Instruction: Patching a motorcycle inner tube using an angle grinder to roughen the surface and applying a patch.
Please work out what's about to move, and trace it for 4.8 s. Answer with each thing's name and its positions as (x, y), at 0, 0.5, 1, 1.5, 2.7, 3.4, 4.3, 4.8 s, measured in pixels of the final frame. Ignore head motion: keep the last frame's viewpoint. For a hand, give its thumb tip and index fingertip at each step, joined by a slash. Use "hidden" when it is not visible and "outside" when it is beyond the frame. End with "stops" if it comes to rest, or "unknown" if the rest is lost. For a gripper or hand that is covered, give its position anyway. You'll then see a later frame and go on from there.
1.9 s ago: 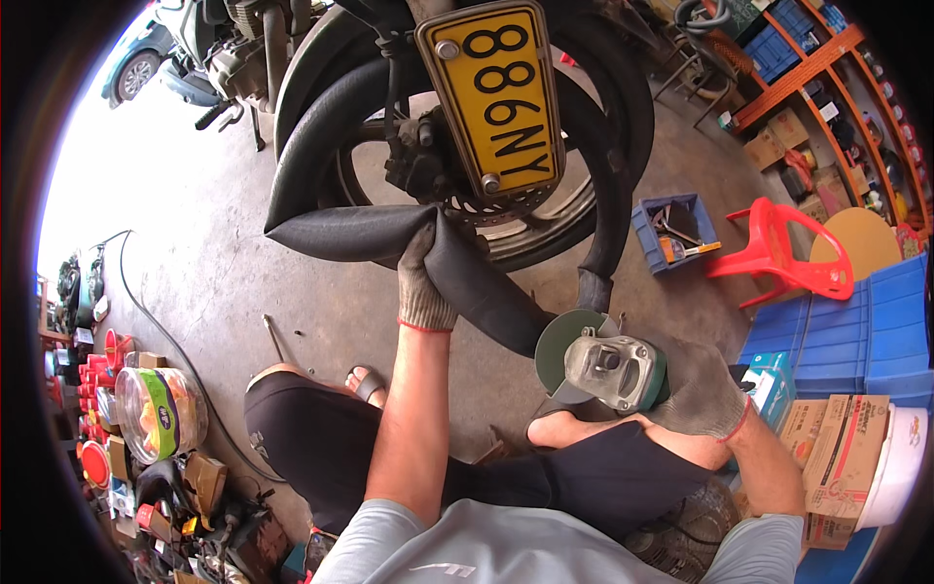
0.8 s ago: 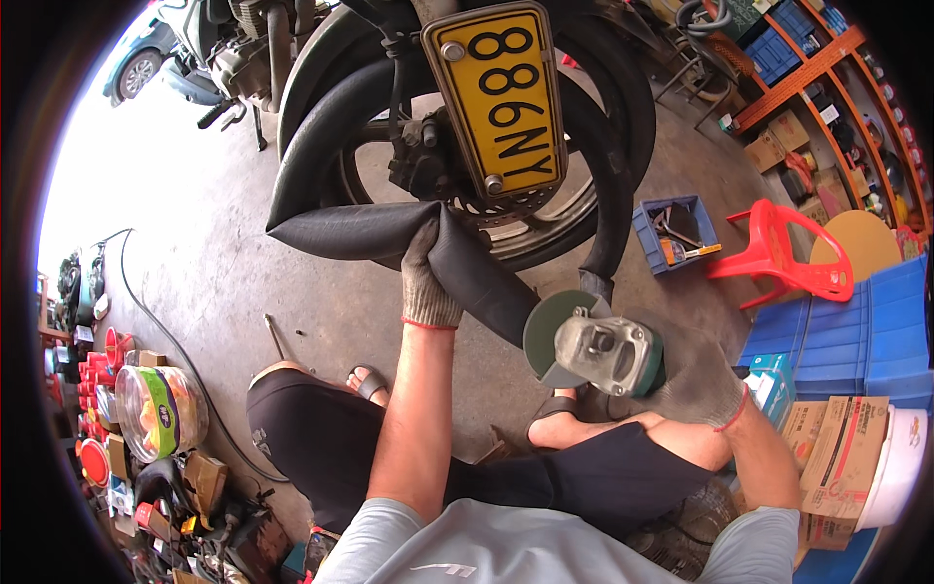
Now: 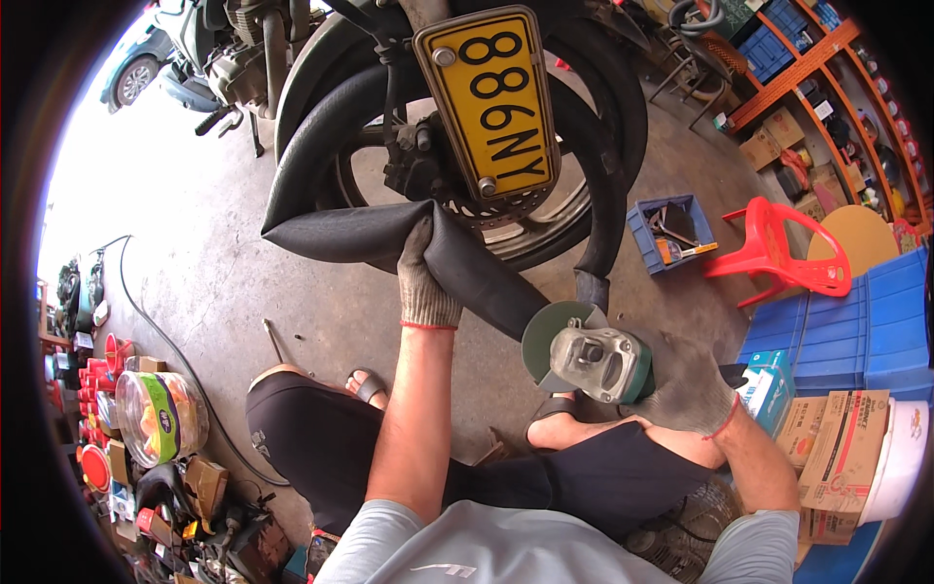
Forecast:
green angle grinder: (606, 364) (613, 355) (608, 374) (595, 339) (596, 340) (606, 371) (615, 376) (602, 371)
right hand: (622, 386)/(628, 331) (634, 380)/(636, 321) (629, 402)/(628, 344) (616, 375)/(617, 300) (611, 384)/(610, 312) (619, 400)/(622, 344) (627, 397)/(638, 343) (619, 397)/(625, 343)

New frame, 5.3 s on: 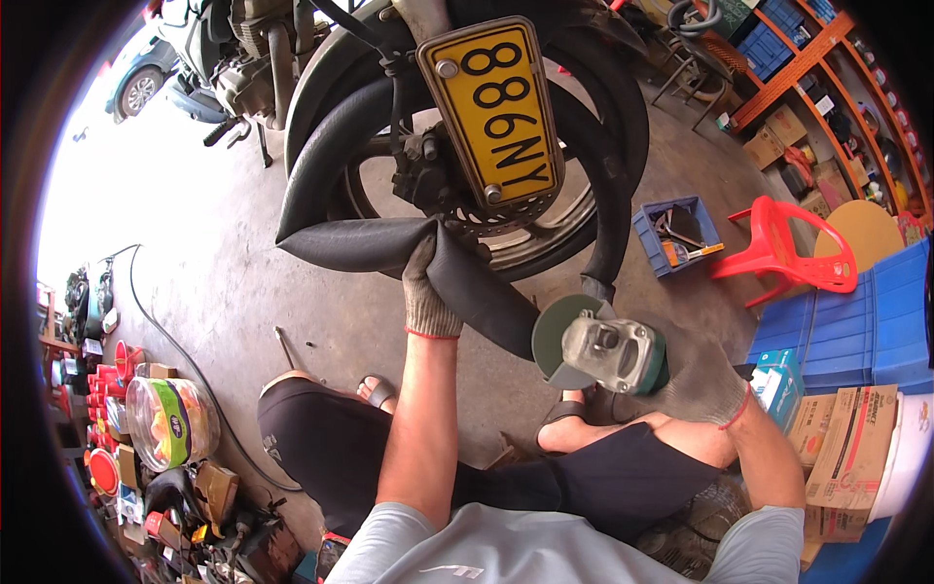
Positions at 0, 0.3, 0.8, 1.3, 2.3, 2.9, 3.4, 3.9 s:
black rubber inner tube: (457, 270) (455, 268) (456, 269) (454, 269) (450, 261) (442, 247) (452, 256) (404, 271)
green angle grinder: (617, 355) (618, 376) (594, 345) (619, 369) (677, 266) (716, 312) (712, 345) (676, 357)
left hand: (424, 239)/(454, 223) (422, 237)/(454, 221) (428, 240)/(452, 223) (421, 238)/(455, 220) (414, 226)/(443, 213) (408, 217)/(431, 199) (412, 220)/(440, 207) (376, 237)/(401, 221)
right hand: (634, 383)/(638, 325) (630, 400)/(637, 346) (619, 373)/(613, 323) (635, 396)/(636, 341) (673, 317)/(687, 260) (705, 335)/(714, 317) (711, 338)/(715, 335) (665, 356)/(673, 362)

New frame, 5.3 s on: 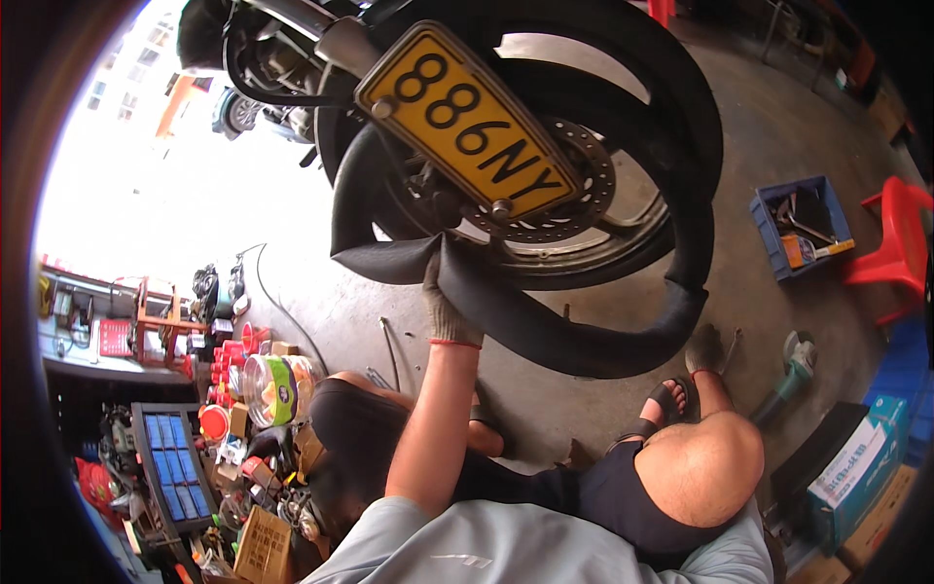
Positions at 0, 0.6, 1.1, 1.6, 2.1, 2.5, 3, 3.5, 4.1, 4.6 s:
black rubber inner tube: (473, 286) (479, 278) (506, 257) (517, 254) (536, 286) (549, 289) (546, 286) (548, 284) (553, 290) (555, 292)
left hand: (436, 255)/(462, 236) (445, 251)/(466, 233) (464, 226)/(484, 210) (480, 226)/(498, 215) (494, 266)/(507, 259) (504, 280)/(517, 270) (502, 275)/(513, 262) (503, 276)/(515, 264) (505, 281)/(519, 274) (509, 280)/(523, 268)
right hand: (693, 331)/(703, 330) (698, 331)/(699, 330) (800, 229)/(798, 228) (631, 321)/(622, 311) (614, 363)/(604, 357) (600, 345)/(597, 339) (602, 357)/(595, 350) (597, 365)/(590, 360) (584, 366)/(575, 363) (574, 358)/(572, 346)

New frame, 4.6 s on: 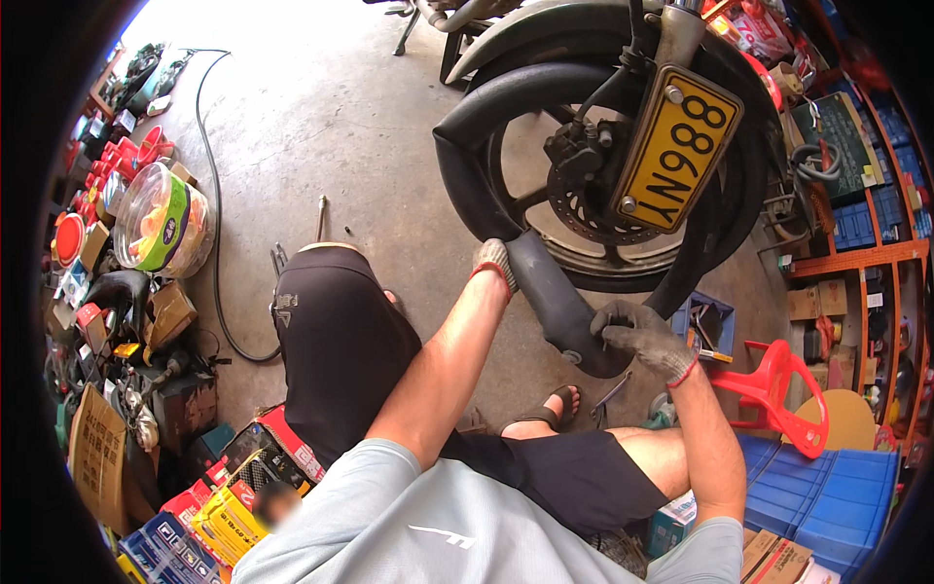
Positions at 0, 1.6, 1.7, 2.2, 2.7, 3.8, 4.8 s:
small metal valve tool: hidden hidden hidden (612, 322) (620, 323) (592, 315) (592, 312)
left hand: (502, 239)/(517, 236) (501, 239)/(514, 235) (500, 238)/(513, 235) (502, 236)/(516, 231) (509, 236)/(527, 236) (523, 232)/(554, 238) (535, 233)/(562, 237)
right hand: (604, 338)/(598, 328) (605, 339)/(597, 335) (605, 338)/(597, 335) (617, 326)/(612, 321) (621, 316)/(619, 313) (599, 315)/(593, 313) (605, 317)/(593, 307)

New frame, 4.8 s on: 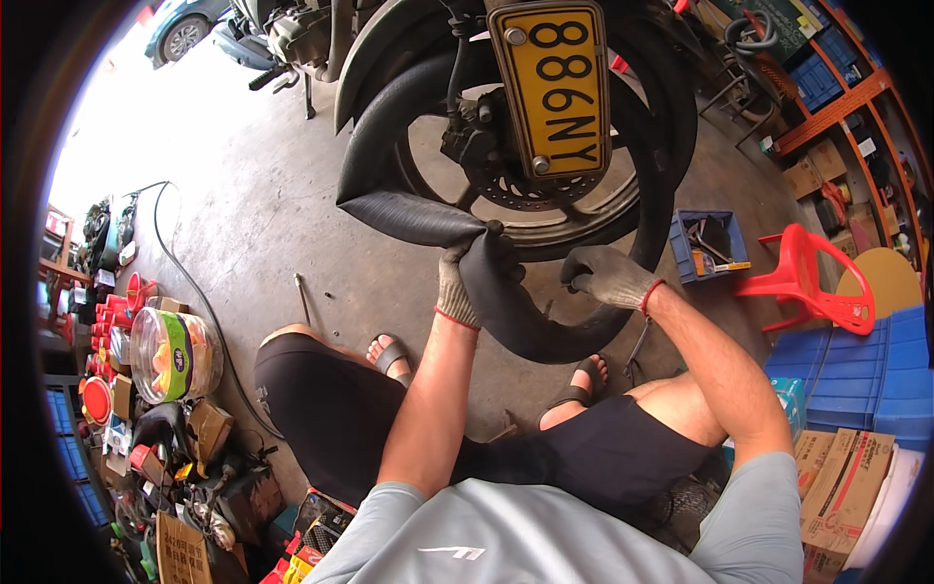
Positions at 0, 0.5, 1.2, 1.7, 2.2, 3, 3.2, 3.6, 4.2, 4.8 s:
small metal valve tool: (565, 282) (560, 282) (559, 287) (553, 295) (554, 298) (555, 299) (549, 299) (555, 296) stops
right hand: (579, 281)/(565, 276) (566, 283)/(562, 274) (560, 282)/(554, 279) (555, 294)/(554, 298) (554, 296)/(553, 301) (554, 295)/(550, 301) (552, 296)/(545, 298) (556, 292)/(546, 293) stops

